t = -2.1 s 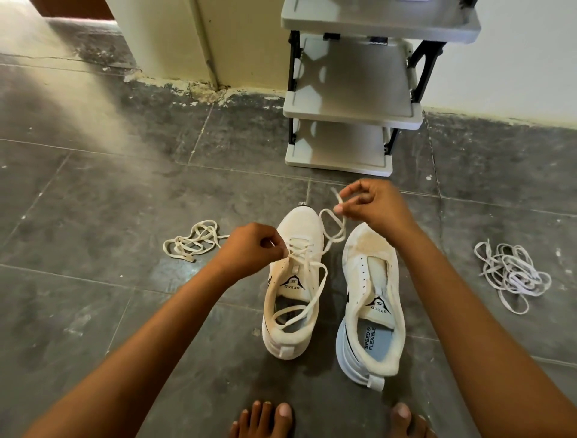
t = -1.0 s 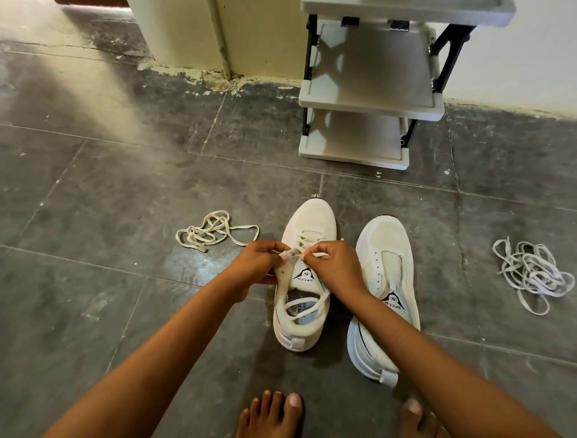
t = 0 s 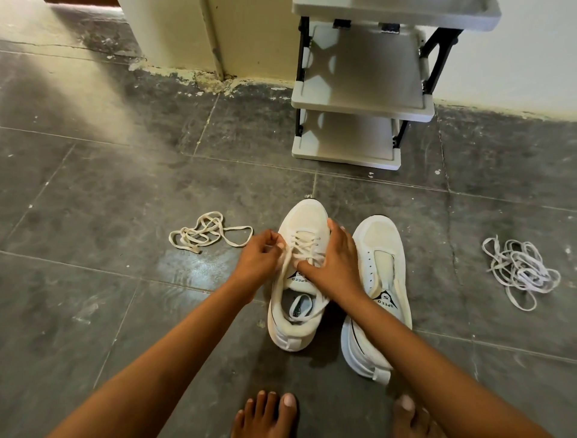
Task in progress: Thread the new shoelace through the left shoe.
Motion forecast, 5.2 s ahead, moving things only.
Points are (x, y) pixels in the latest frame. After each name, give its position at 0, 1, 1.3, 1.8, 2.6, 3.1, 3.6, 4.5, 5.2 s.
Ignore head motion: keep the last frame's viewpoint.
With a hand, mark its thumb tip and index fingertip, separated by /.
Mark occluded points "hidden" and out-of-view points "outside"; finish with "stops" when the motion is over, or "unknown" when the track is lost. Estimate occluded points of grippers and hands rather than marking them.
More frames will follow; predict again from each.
white shoelace: (304, 248) (295, 241) (296, 241) (308, 250) (310, 248) (314, 257) (304, 251) (311, 256) (313, 256)
left hand: (278, 243)/(284, 246) (254, 171)/(258, 185) (258, 191)/(268, 193) (291, 250)/(302, 246) (307, 257)/(314, 257) (311, 252)/(312, 245) (295, 271)/(289, 250) (291, 261)/(281, 263) (290, 263)/(279, 261)
right hand: (295, 260)/(330, 219) (288, 268)/(331, 239) (288, 265)/(326, 238) (313, 264)/(316, 259) (326, 259)/(316, 259) (315, 260)/(313, 256) (311, 261)/(310, 264) (338, 248)/(329, 252) (333, 249)/(335, 265)

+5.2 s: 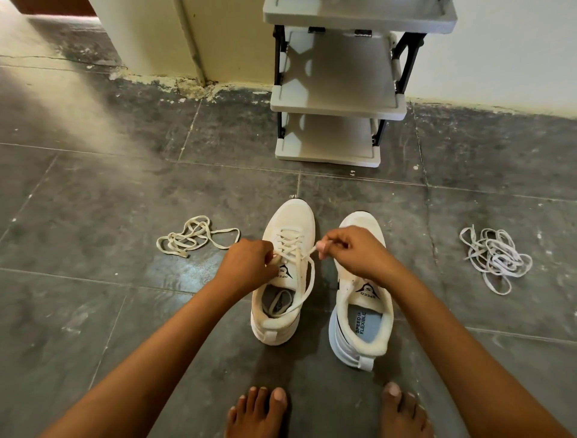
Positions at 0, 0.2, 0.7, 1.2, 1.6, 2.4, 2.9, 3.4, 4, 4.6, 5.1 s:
white shoelace: (297, 253) (303, 243) (300, 254) (297, 258) (303, 259) (293, 233) (281, 242) (282, 246) (292, 249) (294, 247) (295, 254)
left hand: (276, 262)/(266, 261) (277, 258)/(266, 264) (277, 288)/(265, 278) (293, 307)/(288, 312) (302, 256)/(306, 264) (299, 204)/(296, 212) (261, 198)/(275, 209) (248, 196)/(261, 203) (269, 206)/(282, 210) (226, 232)/(247, 232) (280, 234)/(272, 218)
right hand: (315, 245)/(317, 260) (345, 182)/(341, 202) (332, 219)/(343, 229) (317, 248)/(315, 232) (315, 266)/(315, 259) (282, 192)/(270, 217) (289, 257)/(286, 244) (280, 307)/(295, 309) (302, 241)/(296, 222) (337, 209)/(330, 217) (288, 223)/(280, 226)

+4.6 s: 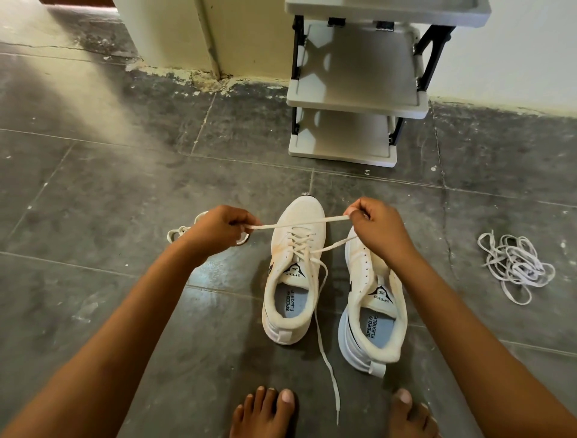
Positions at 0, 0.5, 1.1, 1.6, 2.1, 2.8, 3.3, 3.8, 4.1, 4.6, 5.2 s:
white shoelace: (307, 246) (308, 253) (299, 247) (298, 247) (301, 242) (293, 247) (298, 245) (296, 243) (303, 246) (304, 246) (308, 255)
left hand: (238, 228)/(259, 229) (293, 232)/(286, 216) (274, 259)/(281, 257) (274, 257)/(282, 255) (273, 253)/(287, 253) (212, 163)/(209, 166) (276, 227)/(278, 236) (259, 219)/(274, 228) (284, 249)/(301, 235) (302, 259)/(298, 251) (298, 262)/(303, 249)
right hand: (353, 209)/(344, 217) (302, 222)/(294, 224) (291, 252)/(289, 256) (289, 252)/(293, 258) (292, 249)/(292, 256) (290, 267)/(313, 227) (288, 268)/(320, 228) (292, 268)/(314, 247) (298, 266)/(312, 249) (308, 262)/(311, 259) (310, 260)/(307, 258)

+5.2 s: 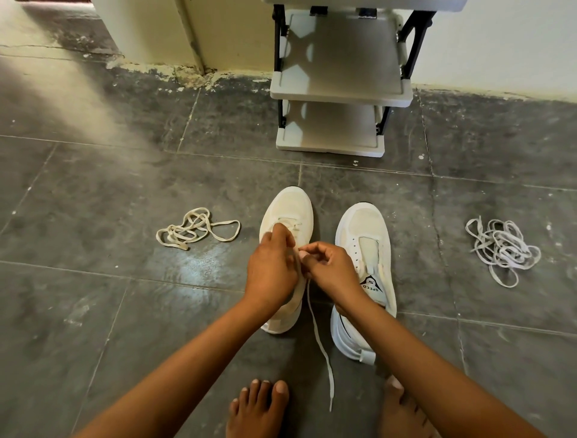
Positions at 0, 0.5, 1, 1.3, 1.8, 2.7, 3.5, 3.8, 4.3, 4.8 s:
white shoelace: (297, 248) (290, 241) (289, 238) (288, 237) (304, 240) (302, 240) (285, 238) (294, 253) (291, 245) (285, 226)
left hand: (287, 256)/(291, 243) (284, 249)/(278, 235) (279, 252)/(278, 241) (284, 254)/(279, 246) (287, 279)/(268, 249) (278, 251)/(266, 244) (277, 251)/(263, 247) (280, 264)/(266, 253) (280, 239)/(278, 233) (280, 213)/(282, 216)
right hand: (299, 253)/(296, 251) (298, 256)/(295, 254) (293, 255)/(294, 253) (293, 245)/(293, 250) (360, 159)/(354, 164) (356, 180)/(348, 203) (282, 240)/(273, 251) (318, 248)/(304, 231) (308, 203)/(296, 196) (297, 178)/(294, 175)

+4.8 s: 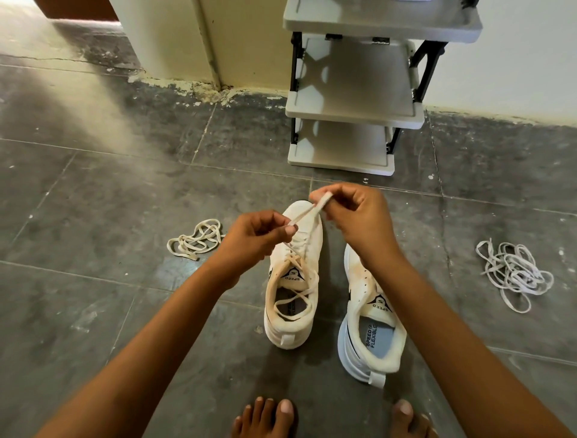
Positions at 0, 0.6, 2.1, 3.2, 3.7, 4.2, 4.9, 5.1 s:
white shoelace: (298, 242) (297, 253) (294, 252) (293, 253) (281, 251) (292, 250) (297, 251) (297, 252)
left hand: (294, 229)/(295, 232) (273, 248)/(273, 242) (275, 266)/(283, 264) (266, 244)/(256, 247) (211, 175)/(216, 191) (266, 235)/(265, 229) (288, 280)/(288, 273) (292, 280)/(291, 271)
right hand: (312, 195)/(309, 193) (299, 217)/(293, 233) (287, 265)/(287, 274) (288, 288)/(316, 245) (293, 288)/(315, 246) (294, 287)/(311, 258) (297, 285)/(306, 276) (299, 284)/(307, 281)

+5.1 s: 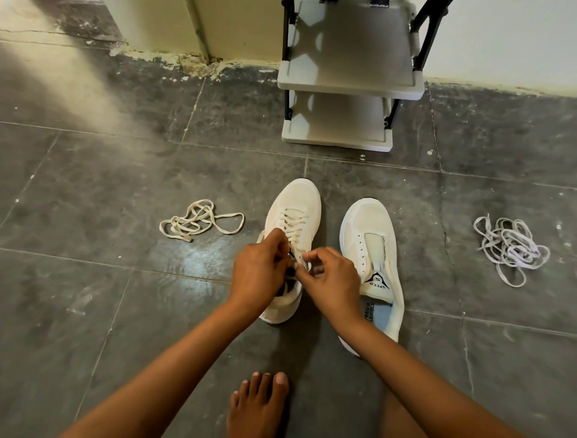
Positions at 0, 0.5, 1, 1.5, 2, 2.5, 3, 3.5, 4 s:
white shoelace: (292, 230) (292, 231) (293, 230) (287, 237) (293, 227) (299, 228) (305, 234) (299, 235) (300, 231)
left hand: (287, 258)/(285, 250) (287, 258)/(280, 258) (287, 262)/(300, 259) (255, 249)/(256, 241) (285, 211)/(290, 183) (278, 254)/(266, 246) (277, 255)/(267, 247) (301, 266)/(300, 253) (301, 246)/(306, 257)
right hand: (294, 263)/(302, 260) (295, 262)/(302, 251) (301, 258)/(304, 250) (301, 249)/(306, 255) (302, 248)/(307, 252) (343, 170)/(335, 179) (411, 78)/(413, 97) (327, 201)/(324, 212) (329, 213)/(321, 197)

